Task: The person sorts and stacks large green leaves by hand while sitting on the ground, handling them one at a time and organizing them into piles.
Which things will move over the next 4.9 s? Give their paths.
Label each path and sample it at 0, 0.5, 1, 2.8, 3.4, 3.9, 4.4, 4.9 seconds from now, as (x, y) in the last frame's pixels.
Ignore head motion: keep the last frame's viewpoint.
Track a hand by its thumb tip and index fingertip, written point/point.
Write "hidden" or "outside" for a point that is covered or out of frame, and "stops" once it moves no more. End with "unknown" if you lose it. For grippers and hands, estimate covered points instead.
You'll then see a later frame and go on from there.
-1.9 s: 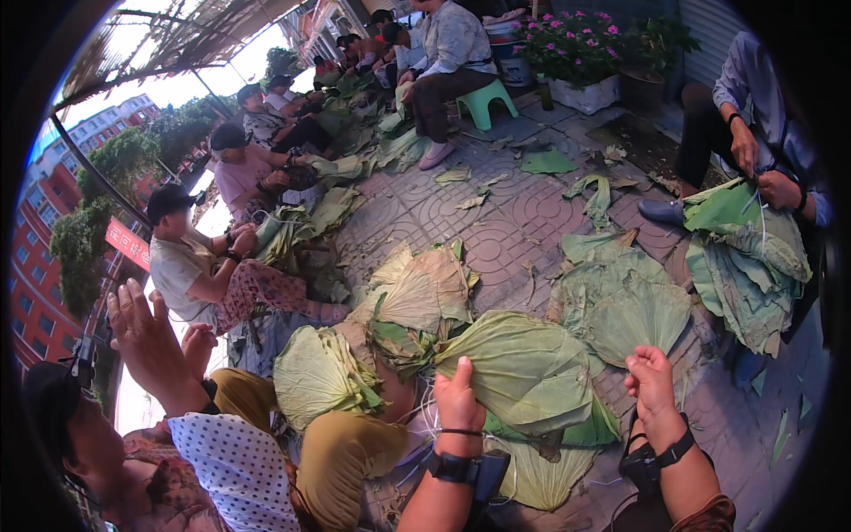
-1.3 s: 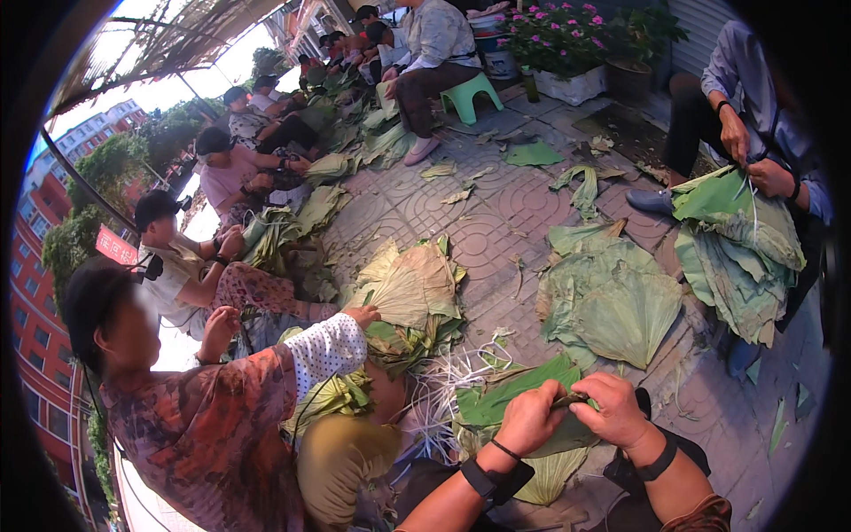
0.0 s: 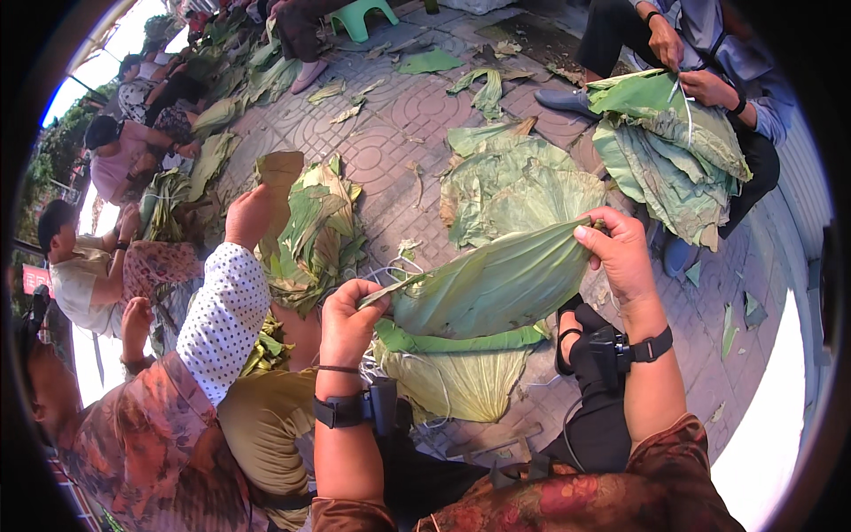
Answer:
pale green folded lotus leaf: (487, 285) (477, 272) (492, 302) (460, 271) (472, 280) (464, 293) (445, 291) (413, 304)
left hand: (403, 308)/(401, 305) (376, 286)/(373, 285) (466, 312)/(462, 287) (452, 301)/(470, 301) (454, 310)/(468, 303) (474, 317)/(491, 309) (465, 315)/(481, 307) (473, 307)/(485, 308)
right hand: (594, 244)/(593, 241) (593, 244)/(592, 241) (570, 286)/(567, 275) (492, 367)/(477, 348) (551, 263)/(544, 256) (499, 367)/(492, 343) (494, 364)/(481, 340) (509, 325)/(499, 312)

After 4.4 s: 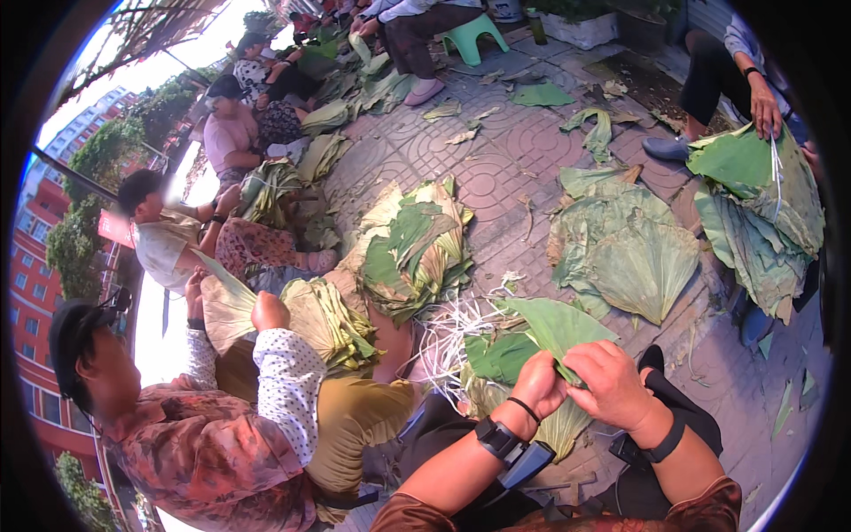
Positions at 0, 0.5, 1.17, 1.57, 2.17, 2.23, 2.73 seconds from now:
pale green folded lotus leaf: (561, 330) (532, 338) (575, 386) (579, 376) stops
left hand: (572, 355)/(587, 350) (583, 349)/(592, 352) (589, 381)/(582, 369) stops
right hand: (592, 405)/(588, 380) (615, 370)/(610, 357) (605, 384)/(606, 359) (608, 388)/(610, 376) stops

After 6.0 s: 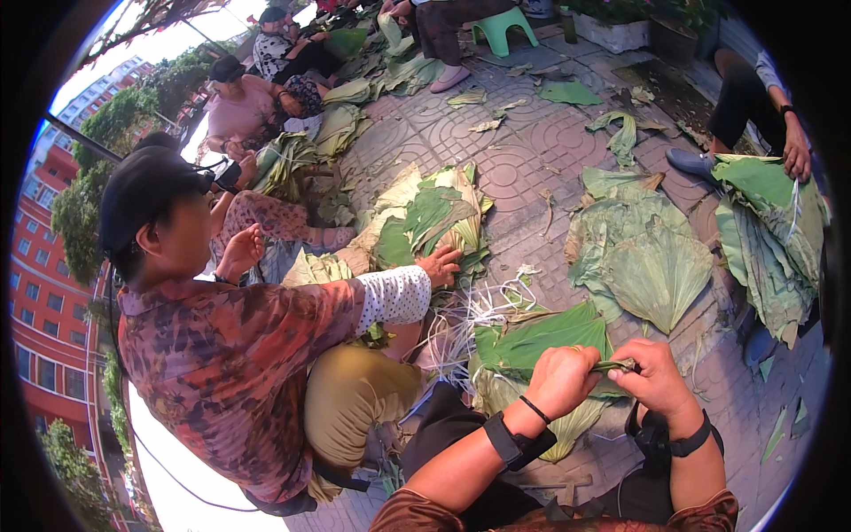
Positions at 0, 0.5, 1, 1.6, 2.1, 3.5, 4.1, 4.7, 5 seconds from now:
pale green folded lotus leaf: (605, 375) (609, 373) (607, 374) (609, 374) (608, 377) (612, 355) (667, 319) (653, 328) (633, 318)
left hand: (610, 380)/(605, 371) (611, 383)/(603, 377) (610, 377)/(605, 368) (609, 377)/(604, 368) (611, 380)/(604, 370) (602, 368)/(595, 362) (601, 368)/(596, 363) (595, 361)/(589, 351) (584, 357)/(577, 347)
right hand: (631, 394)/(634, 382) (631, 394)/(634, 382) (630, 394)/(632, 382) (629, 395)/(632, 383) (632, 393)/(634, 376) (653, 374)/(654, 363) (708, 332)/(710, 325) (678, 349)/(681, 342) (673, 327)/(676, 320)

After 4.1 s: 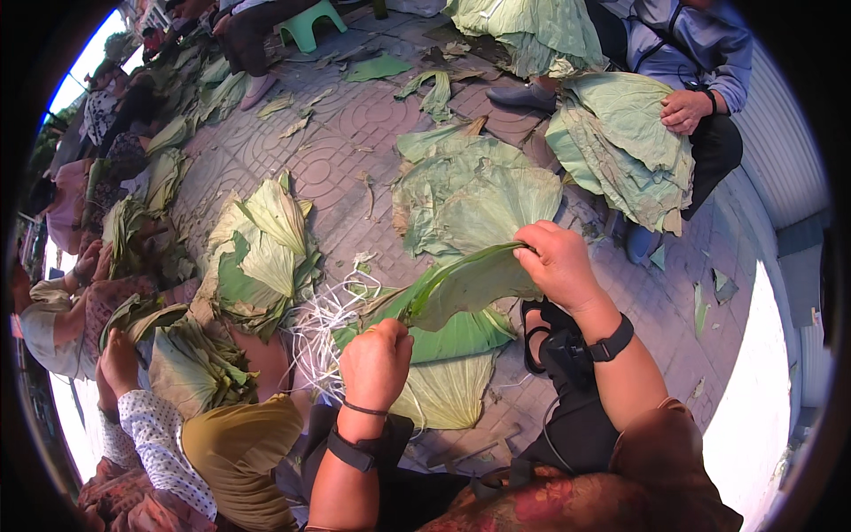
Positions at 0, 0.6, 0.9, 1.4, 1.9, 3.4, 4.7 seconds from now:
pale green folded lotus leaf: (463, 285) (468, 289) (451, 283) (445, 235) (479, 234) (459, 194) (459, 194)
bright green lotus leaves with pale undersides: (449, 336) (449, 336) (449, 336) (449, 336) (449, 336) (423, 326) (424, 320)
left hand: (426, 351)/(418, 348) (411, 349)/(400, 342) (394, 352)/(382, 344) (397, 349)/(386, 341) (356, 329)/(352, 325) (376, 353)/(371, 347) (398, 355)/(391, 346)
right hand: (538, 271)/(538, 263) (515, 296)/(518, 288) (500, 278)/(502, 268) (498, 226)/(502, 220) (527, 238)/(530, 234) (474, 328)/(479, 313) (461, 327)/(468, 309)

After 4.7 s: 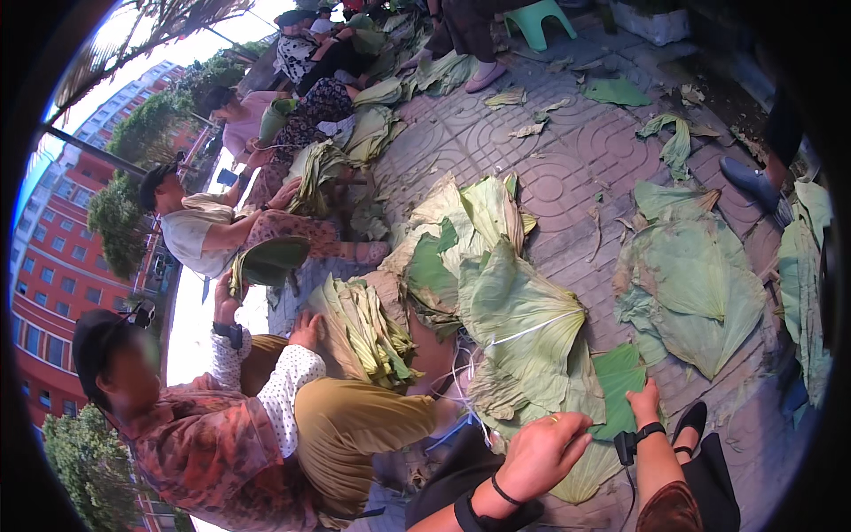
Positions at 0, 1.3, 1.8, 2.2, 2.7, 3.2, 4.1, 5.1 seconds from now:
bright green lotus leaves with pale undersides: (616, 386) (567, 423) (611, 443) (656, 446) (655, 443) (670, 453) (596, 526) (590, 521)
left hand: (603, 446)/(601, 432) (575, 393)/(626, 392) (608, 395)/(652, 384) (670, 440)/(672, 401) (648, 445)/(659, 423) (647, 434)/(657, 422) (653, 446)/(660, 423) (650, 450)/(657, 430)
right hand: (642, 407)/(657, 391) (654, 475)/(636, 457) (662, 475)/(664, 442) (644, 483)/(664, 427) (683, 444)/(698, 401) (708, 451)/(713, 416) (666, 479)/(671, 440) (649, 490)/(660, 449)

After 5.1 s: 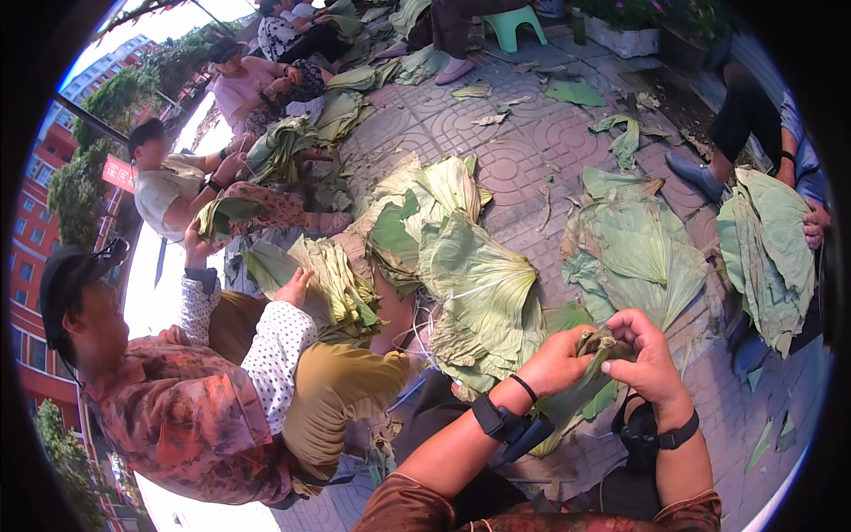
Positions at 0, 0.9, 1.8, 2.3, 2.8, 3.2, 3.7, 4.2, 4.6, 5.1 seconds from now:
bright green lotus leaves with pale undersides: (585, 376) (612, 367) (609, 353) (585, 354) (605, 331) (622, 318) (621, 306) (642, 300) (659, 300) (625, 290)
left hand: (615, 360)/(618, 345) (612, 329)/(627, 328) (618, 353)/(620, 336) (608, 365)/(610, 345) (587, 356)/(587, 343) (563, 346)/(563, 337) (521, 313)/(522, 307) (502, 285)/(492, 275) (575, 322)/(550, 307) (542, 302)/(542, 300)
right hand: (624, 381)/(626, 345) (641, 353)/(640, 320) (640, 371)/(638, 335) (622, 379)/(626, 356) (653, 362)/(654, 346) (688, 332)/(687, 313) (714, 295)/(714, 277) (729, 288)/(728, 270) (727, 300)/(725, 270) (737, 281)/(729, 261)

